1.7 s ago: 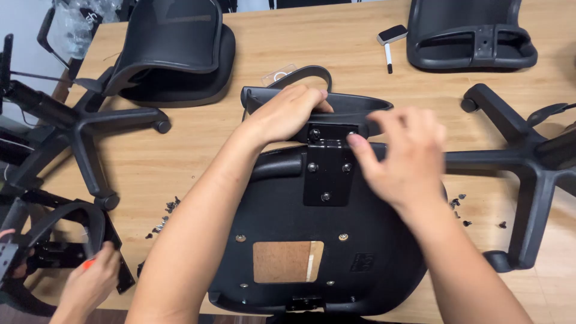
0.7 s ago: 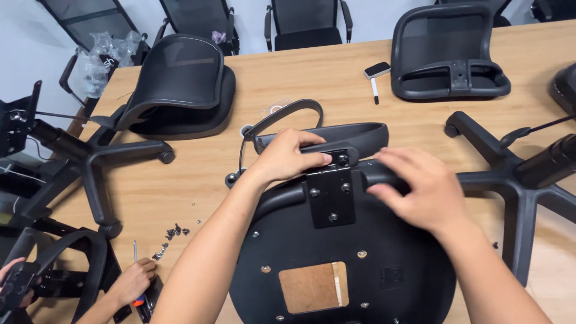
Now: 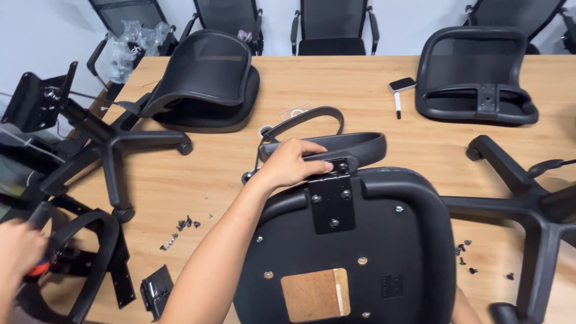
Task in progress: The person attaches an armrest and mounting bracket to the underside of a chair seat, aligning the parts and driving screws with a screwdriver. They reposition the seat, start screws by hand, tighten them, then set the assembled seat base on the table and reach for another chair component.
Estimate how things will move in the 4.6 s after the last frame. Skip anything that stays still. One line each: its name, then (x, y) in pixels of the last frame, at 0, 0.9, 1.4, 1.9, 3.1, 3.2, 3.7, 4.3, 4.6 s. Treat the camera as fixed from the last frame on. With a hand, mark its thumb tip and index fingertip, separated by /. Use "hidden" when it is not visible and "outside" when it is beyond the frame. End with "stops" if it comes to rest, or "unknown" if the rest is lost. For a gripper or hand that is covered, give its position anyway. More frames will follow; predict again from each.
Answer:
black chair seat with metal brackets: (344, 257) (338, 260) (336, 258) (333, 257) (329, 254) stops
black loop armrest: (328, 149) (322, 153) (322, 151) (315, 143) stops
blue and white screwdriver: hidden (442, 205) (392, 208) (378, 207) (367, 200) (357, 205) (357, 193) (358, 193) (351, 200)
left hand: (328, 169)/(325, 155) (319, 167)/(314, 152) (321, 164)/(314, 147) (320, 163)/(317, 148) (319, 162)/(315, 147) stops
right hand: (423, 282)/(426, 276) (464, 219)/(486, 210) (403, 220)/(427, 210) (390, 217)/(409, 208) (364, 238)/(387, 204) (366, 242)/(388, 204) (353, 216)/(362, 197) (367, 227)/(384, 196) (353, 245)/(353, 216)

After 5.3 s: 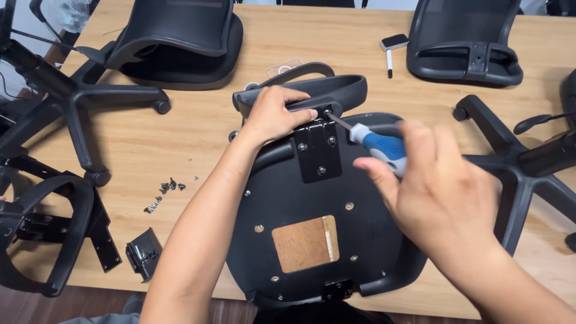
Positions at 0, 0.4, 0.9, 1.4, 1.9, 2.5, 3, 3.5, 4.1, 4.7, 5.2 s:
blue and white screwdriver: (369, 140) (367, 141) (373, 135) (361, 142) (370, 140) (379, 136) (371, 142) (368, 146) (383, 138) (358, 144) (371, 155)
left hand: (312, 116)/(306, 97) (315, 115)/(310, 100) (315, 116)/(310, 101) (316, 116)/(311, 99) (317, 116)/(313, 100) (321, 116)/(316, 99) (323, 116)/(318, 98) (324, 117)/(319, 100) (324, 116)/(319, 98) (324, 115)/(318, 97) (318, 94)/(316, 102)
right hand: (367, 168)/(410, 145) (368, 177)/(392, 139) (384, 158)/(429, 127) (376, 177)/(362, 151) (371, 169)/(413, 130) (371, 161)/(389, 144) (369, 180)/(378, 146) (375, 181)/(385, 151) (388, 166)/(409, 138) (372, 182)/(365, 156) (374, 178)/(391, 155)

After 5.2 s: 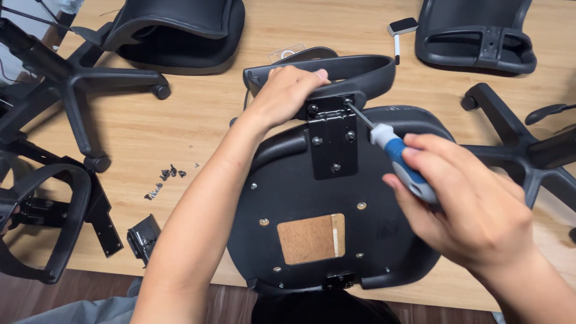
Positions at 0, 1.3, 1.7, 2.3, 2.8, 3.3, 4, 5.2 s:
black chair seat with metal brackets: (335, 203) (340, 208) (340, 208) (341, 208) (342, 208) (343, 208) (347, 211) (339, 214)
blue and white screwdriver: (389, 146) (371, 161) (367, 161) (360, 162) (371, 155) (344, 169) (333, 180) (351, 169)
left hand: (328, 78)/(325, 87) (329, 84)/(341, 83) (331, 89)/(344, 81) (333, 87)/(347, 80) (335, 86)/(347, 83) (335, 88)/(343, 89) (336, 90)/(347, 88) (312, 79)/(315, 95)
right hand: (390, 171)/(413, 146) (379, 184)/(407, 164) (380, 188)/(400, 167) (383, 208)/(386, 169) (384, 198)/(413, 141) (372, 231)/(337, 207) (336, 253)/(322, 240) (356, 224)/(344, 210)

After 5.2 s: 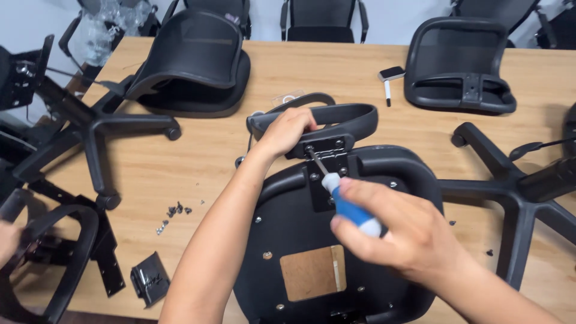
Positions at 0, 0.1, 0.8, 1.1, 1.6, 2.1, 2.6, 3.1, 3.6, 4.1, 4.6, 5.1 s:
black chair seat with metal brackets: (337, 238) (336, 235) (329, 226) (331, 231) (327, 232) (328, 231) (328, 232) (330, 230) stops
black loop armrest: (320, 126) (318, 124) (306, 121) (301, 123) (299, 127) (299, 126) (301, 127) stops
blue and white screwdriver: (338, 191) (351, 175) (352, 161) (340, 163) (319, 169) (309, 179) (332, 169) (322, 172) (320, 174) (328, 168) (323, 168) (320, 174)
left hand: (309, 117)/(313, 130) (306, 117)/(309, 129) (291, 116)/(297, 126) (286, 116)/(293, 127) (289, 117)/(294, 129) (293, 119)/(297, 127) stops
right hand: (346, 239)/(332, 224) (342, 212)/(355, 187) (364, 192)/(359, 179) (347, 197)/(347, 170) (320, 205)/(327, 161) (323, 213)/(315, 195) (335, 196)/(365, 172) (328, 194)/(356, 158) (336, 215)/(319, 189) (326, 207)/(341, 173) (324, 200)/(351, 166) (328, 206)/(355, 170)

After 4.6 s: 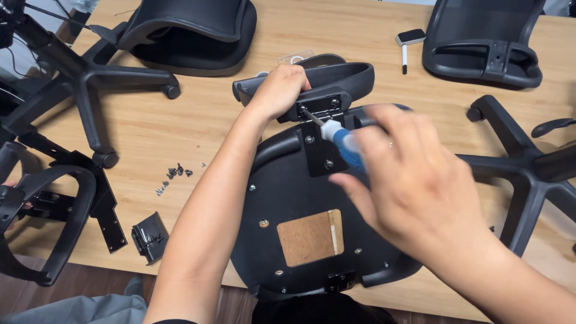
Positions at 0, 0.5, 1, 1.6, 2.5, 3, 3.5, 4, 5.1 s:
black loop armrest: (310, 88) (309, 88) (312, 88) (314, 86) (314, 89) (312, 89) (312, 88) (310, 86) (321, 90)
blue and white screwdriver: (338, 137) (335, 143) (349, 133) (335, 139) (331, 145) (343, 148) (327, 138) (310, 149) (442, 93)
left hand: (303, 82)/(305, 93) (303, 81)/(305, 91) (304, 80)/(307, 91) (306, 79)/(308, 90) (306, 79)/(309, 92) (306, 78)/(309, 90) (307, 80)/(310, 90) (322, 78)/(307, 89) (327, 127)/(324, 117)
right hand: (336, 173)/(371, 136) (341, 180)/(374, 141) (346, 177)/(383, 130) (350, 183)/(339, 160) (327, 186)/(331, 158) (340, 167)/(373, 141) (346, 179)/(341, 141) (327, 188)/(347, 171) (430, 123)/(433, 113)

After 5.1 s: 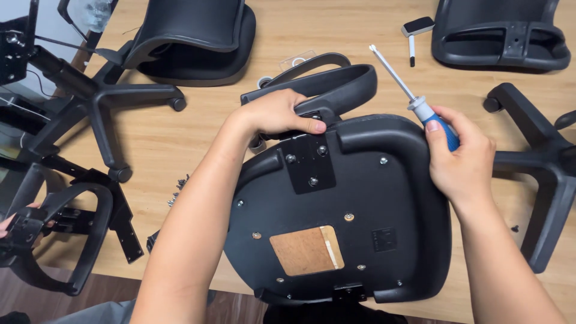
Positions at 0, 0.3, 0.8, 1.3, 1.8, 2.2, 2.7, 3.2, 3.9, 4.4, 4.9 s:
black chair seat with metal brackets: (337, 212) (332, 210) (329, 206) (325, 194) (326, 206) (322, 228) (324, 237) (307, 229) (309, 231) (332, 197) (356, 197)
black loop armrest: (315, 95) (306, 99) (303, 102) (302, 101) (304, 103) (282, 111) (213, 178) (185, 209) (178, 226) (187, 257) hidden
blue and white screwdriver: (419, 108) (439, 135) (428, 183) (425, 188) (442, 222) (442, 222) (442, 222) (442, 222) (442, 222) hidden hidden
left hand: (322, 134)/(321, 123) (308, 132)/(300, 124) (302, 130)/(294, 127) (305, 130)/(296, 128) (305, 137)/(294, 132) (285, 145)/(272, 141) (254, 197)/(235, 200) (217, 214)/(207, 226) (202, 249)/(201, 251) (223, 294)/(230, 276) unknown
right hand: (434, 123)/(437, 112) (440, 151)/(441, 143) (416, 193)/(419, 188) (406, 204)/(411, 199) (427, 233)/(408, 223) (399, 245)/(414, 195) (389, 177)/(393, 143) (402, 183)/(378, 188) (393, 190)/(386, 200) (417, 91)/(430, 89) (382, 66)/(409, 56)

